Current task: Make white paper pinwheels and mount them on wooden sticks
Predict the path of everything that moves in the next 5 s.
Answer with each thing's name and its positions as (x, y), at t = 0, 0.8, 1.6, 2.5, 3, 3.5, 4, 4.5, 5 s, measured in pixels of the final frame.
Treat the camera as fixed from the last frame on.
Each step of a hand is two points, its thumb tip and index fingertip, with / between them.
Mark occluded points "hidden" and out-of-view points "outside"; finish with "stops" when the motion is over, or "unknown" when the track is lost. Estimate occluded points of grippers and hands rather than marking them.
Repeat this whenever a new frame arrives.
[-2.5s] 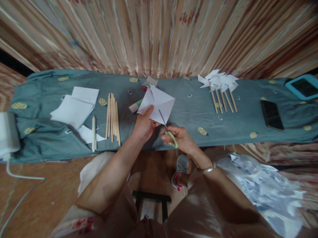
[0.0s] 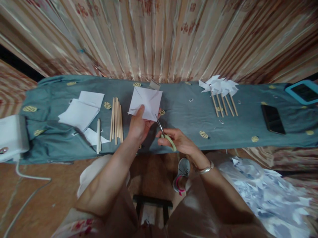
white paper square with diagonal slits: (146, 104) (150, 105) (149, 105) (151, 107) (153, 107) (153, 108) (152, 107) (151, 107) (152, 113)
green-handled scissors: (163, 134) (164, 133) (163, 132) (164, 131) (164, 131) (164, 132) (164, 132) (164, 134) (191, 130)
left hand: (145, 104)/(150, 102) (149, 106)/(153, 105) (148, 106)/(152, 104) (152, 107)/(154, 105) (152, 108)/(155, 106) (151, 109)/(155, 105) (151, 108)/(154, 105) (150, 108)/(152, 104) (150, 113)/(157, 110)
right hand: (156, 142)/(158, 141) (157, 139)/(159, 141) (155, 141)/(159, 139) (156, 139)/(159, 137) (156, 139)/(160, 138) (155, 140)/(160, 138) (155, 140)/(161, 138) (156, 145)/(160, 141) (188, 135)/(195, 130)

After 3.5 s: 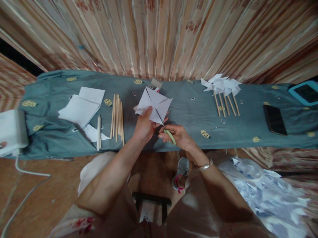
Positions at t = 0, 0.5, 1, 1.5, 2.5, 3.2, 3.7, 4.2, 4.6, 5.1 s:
white paper square with diagonal slits: (155, 105) (153, 105) (152, 104) (154, 111) (159, 121) (159, 121) (159, 121) (159, 121) (160, 121) (160, 118)
green-handled scissors: (166, 130) (166, 130) (165, 132) (194, 129) (193, 119) (188, 115) (187, 116) (192, 113) stops
right hand: (157, 138)/(161, 136) (157, 138)/(162, 136) (158, 143)/(161, 139) (190, 134)/(196, 129) (190, 124)/(196, 120) (188, 119)/(195, 115) (188, 122)/(192, 118) (193, 119)/(198, 112) (196, 117)/(197, 111) (164, 133)/(162, 126)

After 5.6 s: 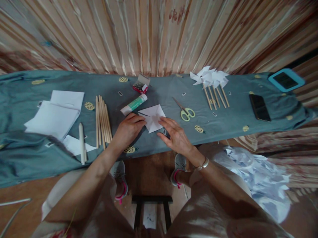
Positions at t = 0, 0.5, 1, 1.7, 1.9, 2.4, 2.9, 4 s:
white paper square with diagonal slits: (153, 118) (154, 125) (153, 123) (153, 127) stops
green and white glue stick: (135, 104) (135, 104) (135, 104) (138, 104) (154, 108) (171, 108) (170, 113) (164, 112)
white glue stick cap: (125, 110) (125, 110) (125, 110) (127, 110) (140, 116) (134, 119) hidden (130, 117)
left hand: (145, 125)/(148, 125) (149, 136)/(152, 135) (151, 137)/(151, 135) (133, 111)/(132, 108) (147, 115)/(146, 114) (142, 119)/(141, 115) (137, 121)/(142, 112) (158, 146)/(159, 133)
right hand: (159, 133)/(157, 123) (159, 143)/(157, 135) (156, 138)/(154, 132) (153, 126)/(153, 120) (154, 120)/(154, 115) (167, 107)/(165, 113) (167, 112)/(163, 114) (154, 121)/(161, 121)

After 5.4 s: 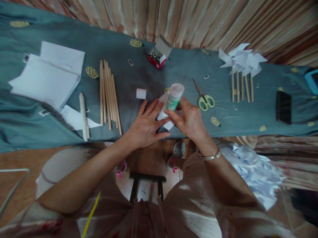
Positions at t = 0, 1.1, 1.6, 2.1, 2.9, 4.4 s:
green and white glue stick: (173, 99) (179, 95) (174, 94) (172, 98) (179, 96) (196, 88)
left hand: (168, 134)/(169, 120) (168, 134)/(170, 120) (168, 134)/(169, 120) (168, 134)/(169, 121) (168, 134)/(170, 120) (145, 98)/(147, 89)
right hand: (164, 110)/(170, 106) (168, 107)/(174, 105) (164, 107)/(170, 104) (163, 110)/(168, 104) (169, 108)/(174, 105) (196, 85)/(189, 91)

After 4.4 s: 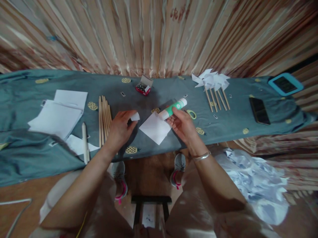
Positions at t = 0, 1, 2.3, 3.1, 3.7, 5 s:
green and white glue stick: (173, 109) (162, 113) (141, 111) stops
white glue stick cap: (135, 117) (144, 119) (130, 117) stops
left hand: (137, 120)/(138, 113) (147, 123)/(146, 115) (141, 119)/(138, 108) (153, 141)/(156, 138) (156, 148)/(160, 143) (156, 145)/(160, 143)
right hand: (172, 108)/(170, 111) (159, 114)/(160, 115) (165, 134)/(159, 131) (168, 141)/(161, 134) (162, 142)/(161, 143) (162, 141)/(161, 140)

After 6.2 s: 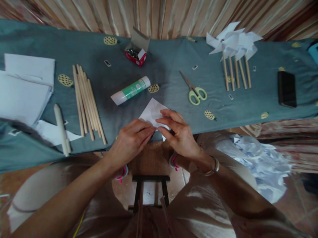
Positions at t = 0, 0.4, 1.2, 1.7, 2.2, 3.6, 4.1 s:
left hand: (153, 133)/(156, 131) (153, 134)/(157, 131) (144, 123)/(148, 121) (157, 134)/(157, 129) (154, 136)/(154, 135) (157, 139)/(161, 135) (157, 138)/(161, 134)
right hand: (160, 128)/(155, 123) (163, 128)/(154, 124) (171, 125)/(163, 117) (167, 128)/(160, 120) (171, 132)/(166, 124) (163, 128)/(163, 127) (164, 128)/(161, 125)

